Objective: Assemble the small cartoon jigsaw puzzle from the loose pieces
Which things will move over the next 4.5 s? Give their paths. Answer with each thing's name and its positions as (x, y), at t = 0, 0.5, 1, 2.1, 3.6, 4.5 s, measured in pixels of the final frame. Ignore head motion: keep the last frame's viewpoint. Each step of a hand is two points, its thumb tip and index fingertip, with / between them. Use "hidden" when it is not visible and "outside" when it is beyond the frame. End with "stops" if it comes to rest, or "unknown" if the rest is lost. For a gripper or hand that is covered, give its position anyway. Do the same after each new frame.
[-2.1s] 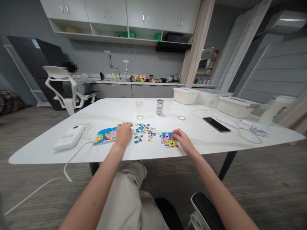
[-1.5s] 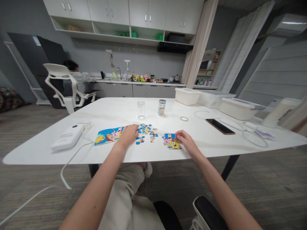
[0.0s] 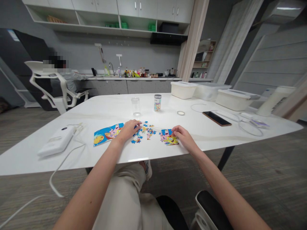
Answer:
dark red puzzle piece: (149, 137) (149, 137) (149, 137) (156, 136) (152, 140) (152, 140)
left hand: (141, 127)/(142, 125) (139, 128)/(143, 123) (139, 128)/(143, 124) (154, 136)/(155, 136) (144, 131)/(144, 133) (132, 127)/(134, 126)

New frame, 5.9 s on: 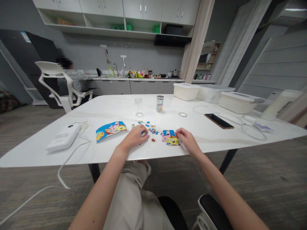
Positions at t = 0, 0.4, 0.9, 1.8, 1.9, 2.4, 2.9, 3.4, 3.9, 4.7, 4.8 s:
left hand: (148, 135)/(148, 135) (147, 131)/(146, 131) (138, 129)/(140, 128) (139, 131)/(142, 129) (139, 131)/(142, 129) (140, 131)/(143, 130) (142, 132)/(145, 132) (141, 130)/(143, 129) (126, 127)/(131, 125) (143, 136)/(145, 136) (145, 138)/(145, 137)
right hand: (178, 135)/(175, 135) (178, 135)/(175, 135) (170, 137)/(166, 135) (170, 133)/(165, 134) (171, 133)/(166, 133) (171, 133)/(166, 134) (171, 134)/(167, 135) (178, 129)/(173, 132) (178, 130)/(173, 133) stops

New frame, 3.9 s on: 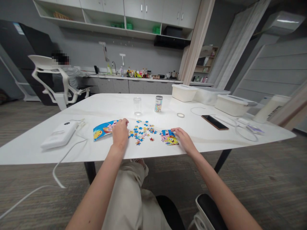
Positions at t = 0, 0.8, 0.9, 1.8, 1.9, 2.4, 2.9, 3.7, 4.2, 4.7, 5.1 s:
pink puzzle piece: hidden hidden (142, 135) (149, 155) (147, 153) (162, 142) (163, 145) stops
left hand: (125, 126)/(129, 124) (142, 135)/(143, 136) (143, 137)/(143, 137) (151, 151)/(148, 153) (150, 152)/(147, 154) (161, 141)/(162, 142) (162, 146)/(164, 147) (162, 150)/(165, 149) (162, 152)/(164, 152) stops

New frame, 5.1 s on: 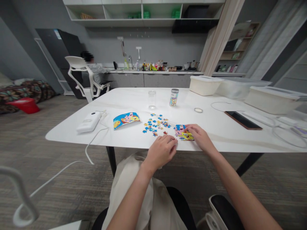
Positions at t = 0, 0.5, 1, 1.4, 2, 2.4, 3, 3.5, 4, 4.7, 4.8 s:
left hand: (176, 146)/(178, 145) (176, 146)/(178, 143) (175, 145)/(177, 143) (174, 145)/(176, 144) (174, 146)/(175, 145) (174, 145)/(175, 144) (175, 146)/(178, 145) (175, 147)/(179, 145) (175, 146)/(179, 145) (176, 140)/(176, 140) (176, 139)/(176, 139)

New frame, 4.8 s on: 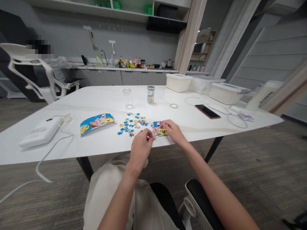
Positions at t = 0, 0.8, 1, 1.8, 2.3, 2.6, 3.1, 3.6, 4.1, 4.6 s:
left hand: (153, 137)/(153, 137) (154, 139)/(156, 139) (155, 142)/(157, 140) (155, 143)/(159, 139) (155, 144)/(160, 138) (155, 144)/(159, 138) (151, 141)/(150, 136) (152, 142)/(151, 139) (152, 144)/(153, 141) (150, 144)/(153, 143)

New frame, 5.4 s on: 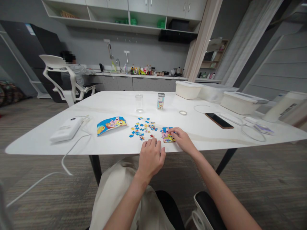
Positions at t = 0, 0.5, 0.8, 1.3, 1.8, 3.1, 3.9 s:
multicolored puzzle piece: hidden hidden hidden hidden (134, 133) (154, 134) (157, 135)
left hand: (163, 148)/(161, 147) (145, 132)/(147, 129) (147, 132)/(148, 133) (145, 133)/(146, 134) (136, 130)/(138, 132) (154, 134)/(156, 135) (158, 135)/(156, 133)

